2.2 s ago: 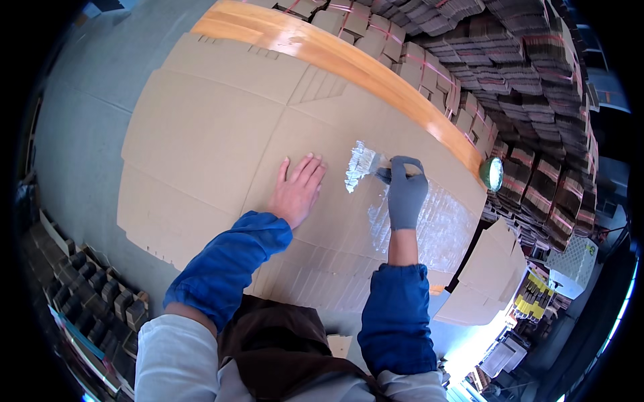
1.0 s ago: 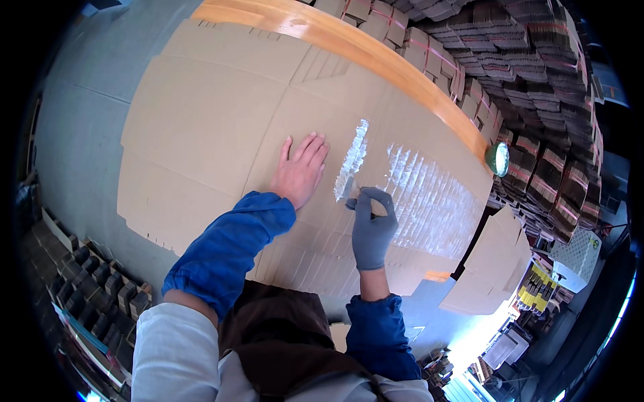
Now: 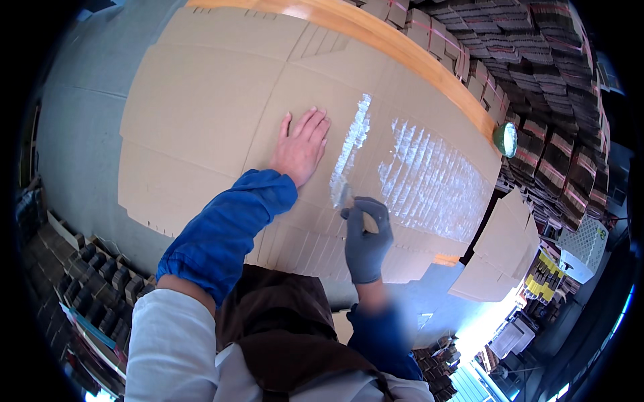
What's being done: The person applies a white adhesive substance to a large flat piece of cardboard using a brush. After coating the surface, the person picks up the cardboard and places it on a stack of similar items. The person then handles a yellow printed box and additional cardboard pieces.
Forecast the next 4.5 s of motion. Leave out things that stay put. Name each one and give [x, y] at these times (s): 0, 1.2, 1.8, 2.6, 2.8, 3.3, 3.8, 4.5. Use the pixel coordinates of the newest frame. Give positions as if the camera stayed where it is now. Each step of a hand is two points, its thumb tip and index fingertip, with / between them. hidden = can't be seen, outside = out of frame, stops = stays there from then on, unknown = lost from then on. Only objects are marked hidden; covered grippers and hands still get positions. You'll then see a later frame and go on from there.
small glue brush with wooden handle: [349, 200] [345, 203] [350, 207] [349, 208] [352, 206] [358, 202] [370, 172] [382, 129]
right hand: [351, 211]/[357, 205] [351, 215]/[350, 204] [356, 223]/[359, 217] [363, 222]/[361, 214] [362, 224]/[363, 216] [364, 218]/[366, 211] [383, 180]/[381, 173] [395, 127]/[393, 126]

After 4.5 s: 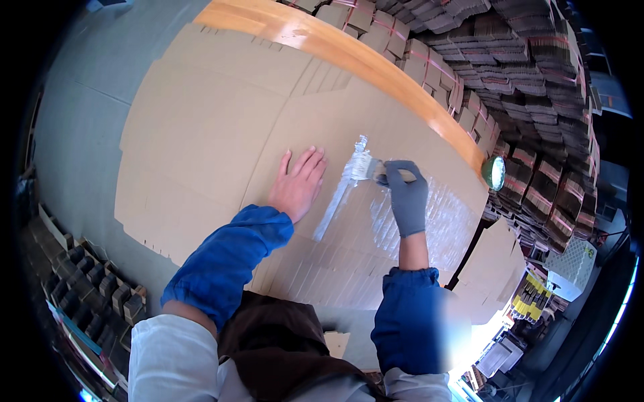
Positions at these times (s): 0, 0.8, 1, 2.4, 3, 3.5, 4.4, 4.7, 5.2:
small glue brush with wooden handle: [376, 169] [353, 169] [386, 167] [370, 160] [409, 170] [368, 188] [385, 223] [379, 230] [345, 245]
right hand: [389, 168]/[386, 166] [349, 189]/[349, 176] [376, 187]/[381, 173] [356, 173]/[356, 165] [394, 180]/[395, 173] [357, 204]/[363, 194] [371, 233]/[373, 226] [364, 247]/[368, 235] [334, 272]/[334, 262]

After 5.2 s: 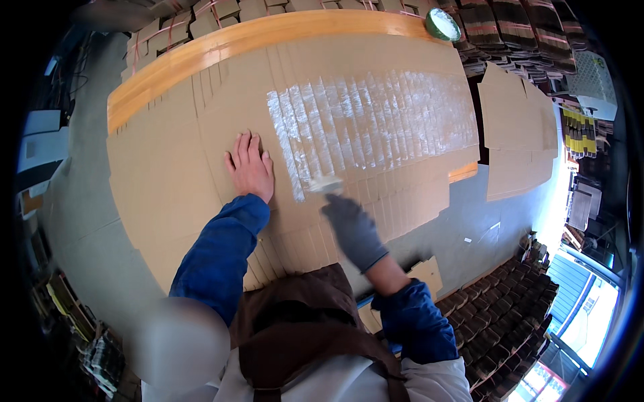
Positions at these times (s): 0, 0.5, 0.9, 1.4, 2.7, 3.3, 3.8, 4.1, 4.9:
small glue brush with wooden handle: [328, 190] [338, 194] [384, 175] [395, 168] [386, 168] [346, 134] [338, 131] [308, 144] [347, 88]
right hand: [335, 219]/[329, 211] [344, 218]/[340, 213] [377, 205]/[372, 197] [389, 193]/[387, 189] [394, 182]/[392, 171] [353, 154]/[346, 145] [354, 145]/[348, 134] [332, 161]/[326, 148] [353, 106]/[348, 96]

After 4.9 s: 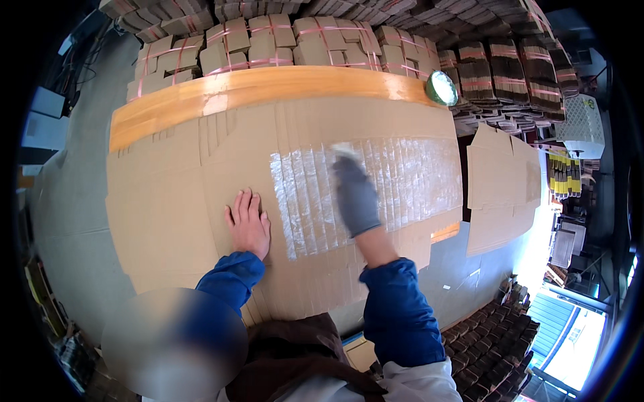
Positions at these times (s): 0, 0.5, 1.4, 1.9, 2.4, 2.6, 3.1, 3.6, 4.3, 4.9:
small glue brush with wooden handle: [343, 156] [375, 151] [288, 155] [295, 150] [317, 150] [301, 170] [333, 178] [304, 178] [363, 152] [355, 150]
right hand: [348, 174]/[343, 164] [362, 170]/[359, 161] [298, 151]/[298, 148] [297, 145]/[299, 142] [316, 145]/[316, 144] [314, 171]/[312, 167] [330, 185]/[329, 182] [299, 206]/[296, 196] [364, 167]/[361, 162] [363, 165]/[358, 160]

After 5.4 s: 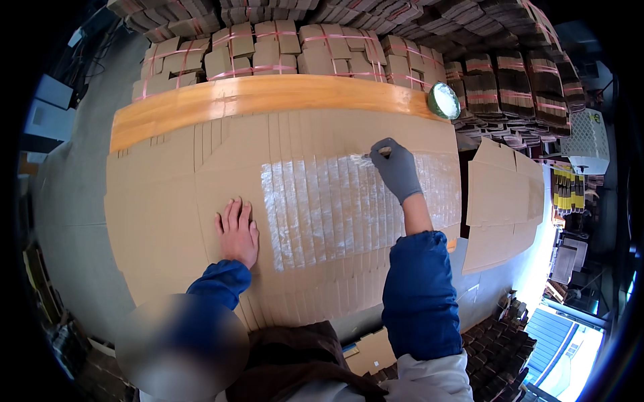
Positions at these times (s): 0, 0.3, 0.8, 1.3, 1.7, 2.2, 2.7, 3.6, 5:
small glue brush with wooden handle: [370, 156] [363, 156] [327, 157] [299, 160] [342, 178] [379, 166] [418, 169] [338, 236] [284, 261]
right hand: [371, 154]/[373, 151] [361, 150]/[363, 148] [330, 152]/[332, 150] [307, 156]/[308, 154] [348, 195]/[346, 185] [383, 180]/[382, 173] [413, 182]/[412, 173] [344, 258]/[339, 247] [302, 275]/[291, 264]

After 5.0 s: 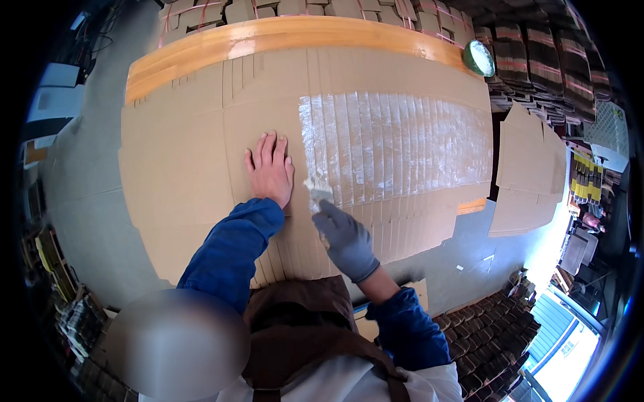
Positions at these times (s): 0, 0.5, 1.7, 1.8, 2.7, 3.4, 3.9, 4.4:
small glue brush with wooden handle: [321, 199] [320, 189] [360, 191] [364, 187] [340, 159] [385, 157] [397, 187] [396, 192]
right hand: [341, 216]/[329, 201] [333, 213]/[327, 198] [351, 220]/[352, 209] [358, 214]/[360, 203] [334, 181]/[336, 170] [390, 167]/[392, 158] [393, 201]/[396, 193] [391, 211]/[394, 200]

